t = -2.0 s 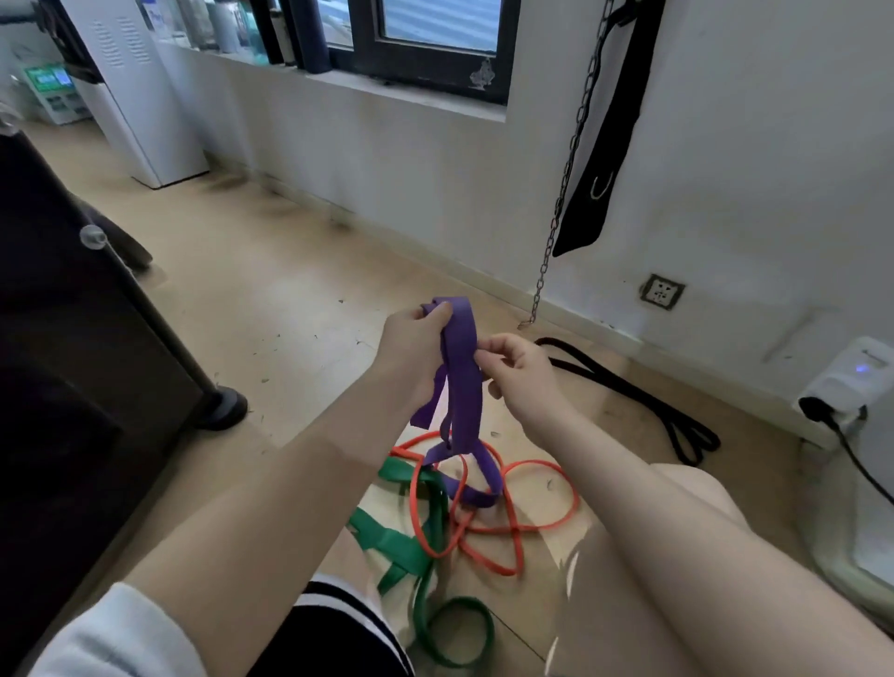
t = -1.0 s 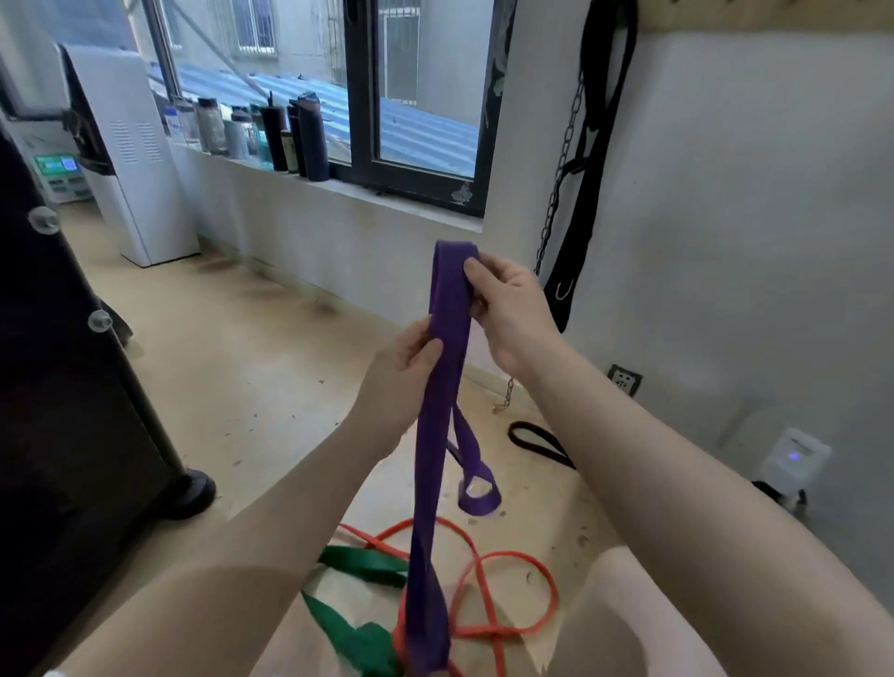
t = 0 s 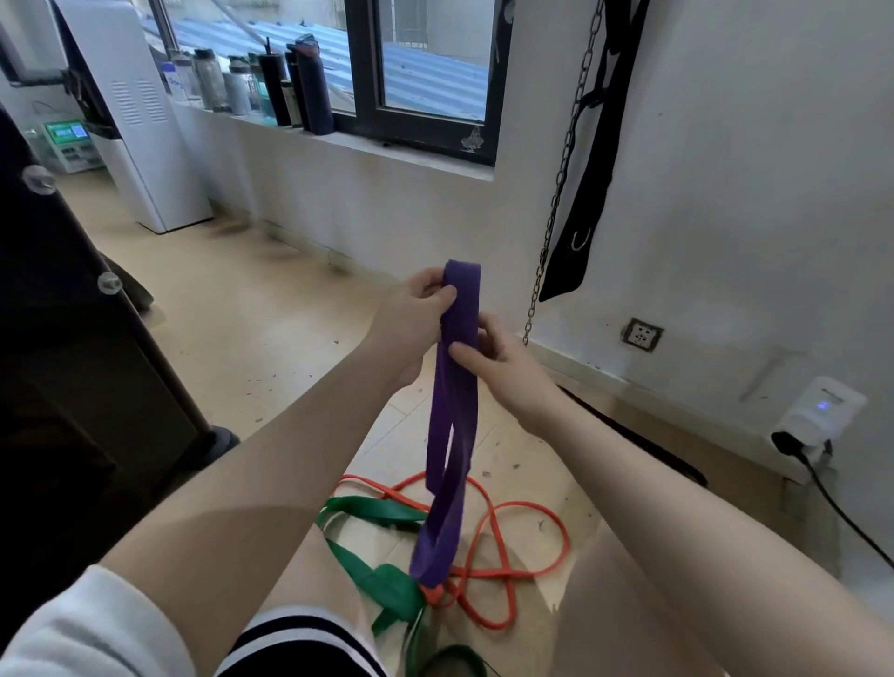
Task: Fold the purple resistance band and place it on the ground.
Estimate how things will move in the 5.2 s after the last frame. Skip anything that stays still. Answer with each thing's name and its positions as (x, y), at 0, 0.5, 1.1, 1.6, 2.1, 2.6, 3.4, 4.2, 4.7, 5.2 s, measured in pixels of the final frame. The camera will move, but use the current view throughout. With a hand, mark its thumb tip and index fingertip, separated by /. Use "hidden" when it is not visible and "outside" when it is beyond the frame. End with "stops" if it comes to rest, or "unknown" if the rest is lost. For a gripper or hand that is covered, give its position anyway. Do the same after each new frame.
purple resistance band: (453, 412) (455, 416) (456, 443) (433, 451) (451, 468) (440, 434) (456, 455) (456, 464) (480, 401) (479, 408)
left hand: (449, 292)/(467, 282) (442, 302)/(456, 324) (457, 409)/(447, 381) (435, 364)/(428, 353) (452, 411)/(447, 404) (419, 361)/(426, 358) (414, 409)/(412, 399) (466, 420)/(456, 396) (395, 379)/(398, 367) (508, 308)/(502, 278)
right hand: (452, 342)/(451, 319) (462, 361)/(453, 352) (463, 311)/(465, 323) (437, 408)/(428, 417) (454, 377)/(450, 383) (463, 420)/(441, 439) (519, 453)/(522, 456) (458, 438)/(455, 410) (507, 361)/(515, 333) (484, 264)/(471, 241)

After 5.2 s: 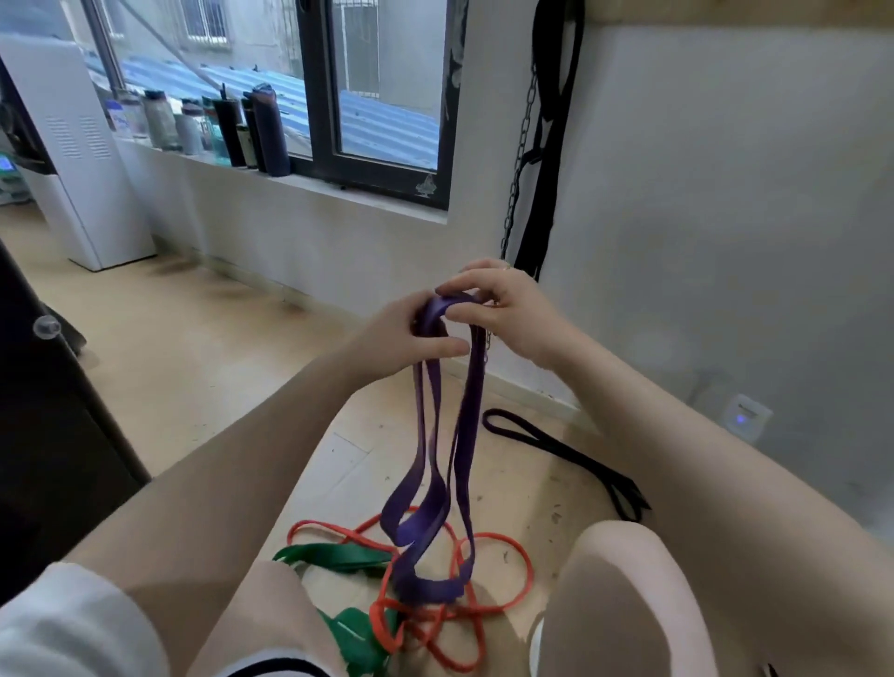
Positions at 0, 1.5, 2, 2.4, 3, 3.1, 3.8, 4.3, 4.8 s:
purple resistance band: (444, 440) (465, 419) (491, 455) (496, 448) (570, 410) (586, 414) (556, 470) (540, 503) (536, 500)
left hand: (468, 345)/(461, 318) (466, 373)/(465, 328) (492, 364)/(500, 336) (526, 367)/(525, 333) (592, 341)/(577, 326) (602, 342)/(588, 331) (510, 423)/(502, 427) (462, 460)/(433, 444) (499, 483)/(515, 470)
right hand: (444, 306)/(432, 285) (501, 356)/(508, 323) (499, 343)/(509, 322) (529, 341)/(526, 322) (538, 426)/(557, 385) (561, 421)/(579, 386) (546, 466)/(543, 458) (497, 478)/(495, 467) (558, 543)/(577, 508)

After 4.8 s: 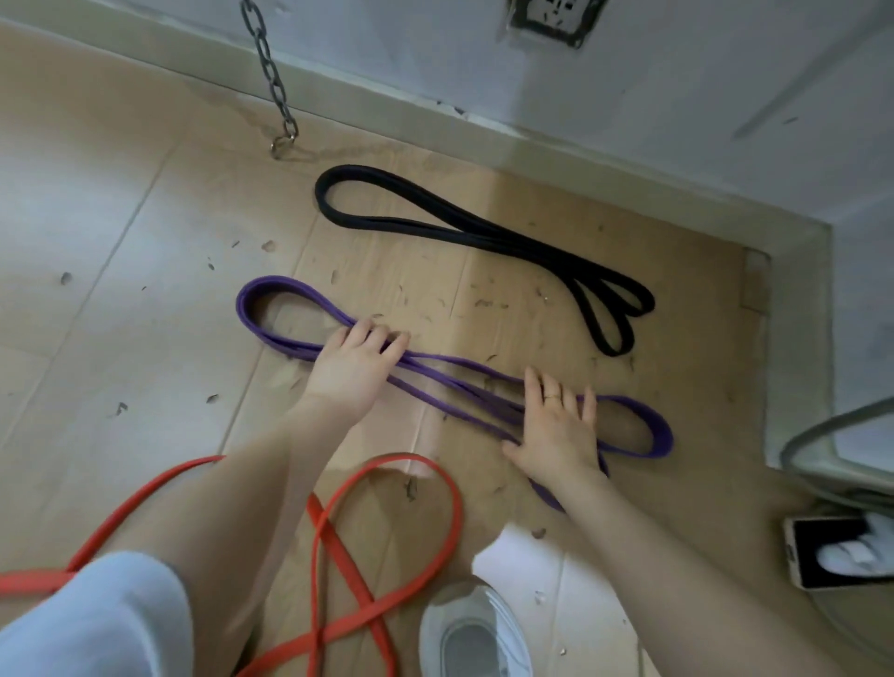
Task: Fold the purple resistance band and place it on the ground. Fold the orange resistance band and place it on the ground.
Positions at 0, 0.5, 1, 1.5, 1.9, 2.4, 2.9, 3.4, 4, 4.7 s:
purple resistance band: (454, 380) (486, 327) (489, 339) stops
orange resistance band: (335, 558) (335, 558) (335, 558) outside hidden hidden hidden hidden hidden hidden
left hand: (377, 359)/(405, 318) (399, 308)/(414, 285) (337, 373)/(347, 309) outside unknown
right hand: (499, 437)/(530, 362) (568, 360)/(561, 342) (418, 499)/(429, 465) (176, 636)/(184, 563) unknown

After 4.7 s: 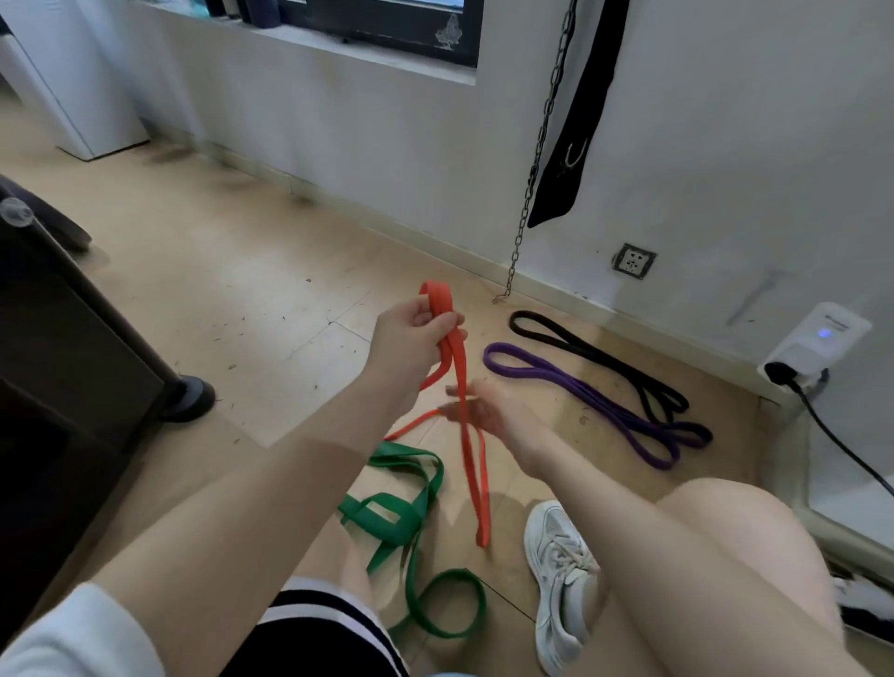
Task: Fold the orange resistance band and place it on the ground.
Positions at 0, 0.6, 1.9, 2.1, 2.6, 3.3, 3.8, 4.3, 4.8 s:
orange resistance band: (458, 391) (470, 362) (559, 147) (537, 123) (518, 171) (488, 324) (469, 319) (515, 282) (491, 357)
left hand: (451, 316)/(457, 307) (420, 346)/(390, 364) outside (576, 17)/outside outside (417, 144)/(441, 217) (484, 338)/(477, 303) (527, 244)/(533, 229) (543, 260)/(546, 267)
right hand: (462, 379)/(440, 398) (528, 313)/(529, 301) outside outside outside (494, 235)/(481, 239) (565, 219)/(553, 214) (567, 296)/(561, 326) (531, 279)/(525, 228)

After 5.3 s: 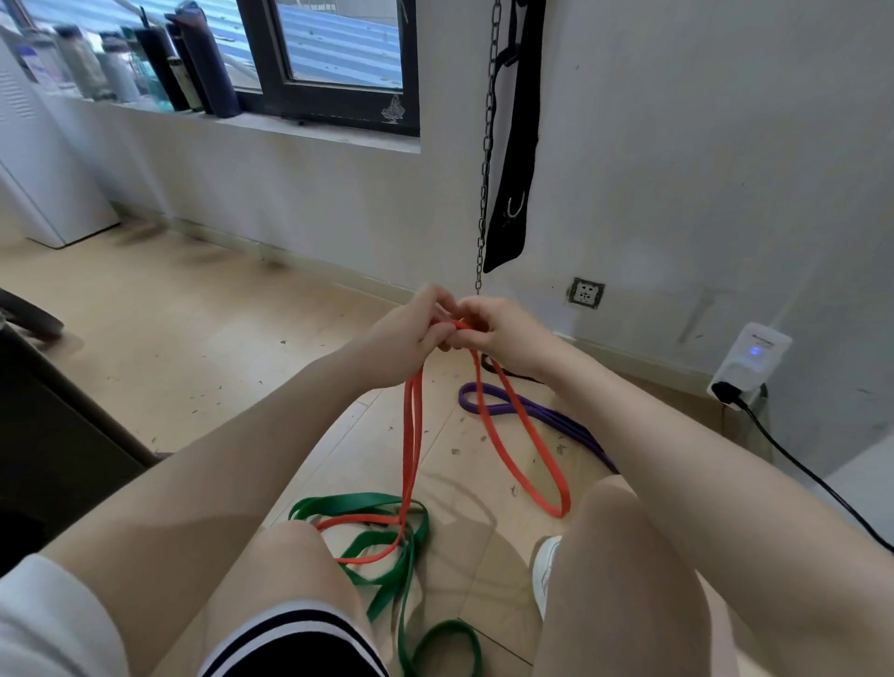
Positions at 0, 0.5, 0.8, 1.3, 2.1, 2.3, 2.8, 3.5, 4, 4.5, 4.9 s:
orange resistance band: (447, 398) (428, 410) (433, 384) (447, 371) (493, 430) (473, 444) (451, 444) (465, 442) (481, 428) (599, 407) (660, 405)
left hand: (452, 319)/(456, 309) (444, 390)/(446, 369) (424, 395)/(424, 378) (461, 326)/(455, 314) (510, 313)/(510, 301) (489, 340)/(488, 323) (460, 358)/(466, 346) (491, 343)/(482, 337) (506, 310)/(492, 302) (627, 320)/(630, 278) (613, 318)/(606, 300)
right hand: (443, 336)/(440, 327) (467, 317)/(459, 308) (499, 308)/(491, 303) (531, 340)/(522, 339) (497, 325)/(489, 301) (484, 338)/(479, 319) (470, 363)/(468, 356) (494, 333)/(493, 319) (510, 337)/(531, 270) (585, 365)/(609, 321) (626, 353)/(622, 336)

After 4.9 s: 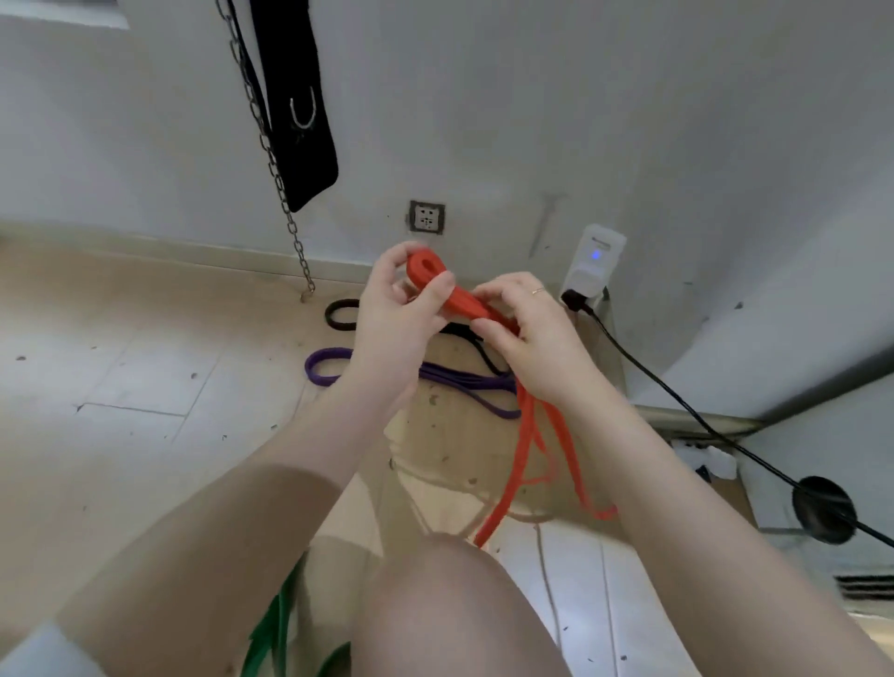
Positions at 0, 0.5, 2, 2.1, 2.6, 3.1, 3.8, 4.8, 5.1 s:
orange resistance band: (524, 384) (405, 428) (400, 437) (402, 436) (412, 441) (413, 448) (410, 461) stops
left hand: (448, 277)/(434, 251) (303, 393)/(295, 381) (323, 476)/(341, 449) (324, 477)/(339, 449) (382, 468)/(386, 452) (372, 452)/(381, 447) (381, 494)/(388, 472) (377, 478)/(381, 461) (363, 488)/(375, 461)
right hand: (474, 319)/(465, 295) (320, 410)/(317, 396) (440, 421)/(438, 420) (436, 426)/(435, 416) (489, 549)/(495, 537) (538, 494)/(537, 496) (502, 482)/(506, 485) (534, 440)/(534, 434) (520, 444)/(524, 428)

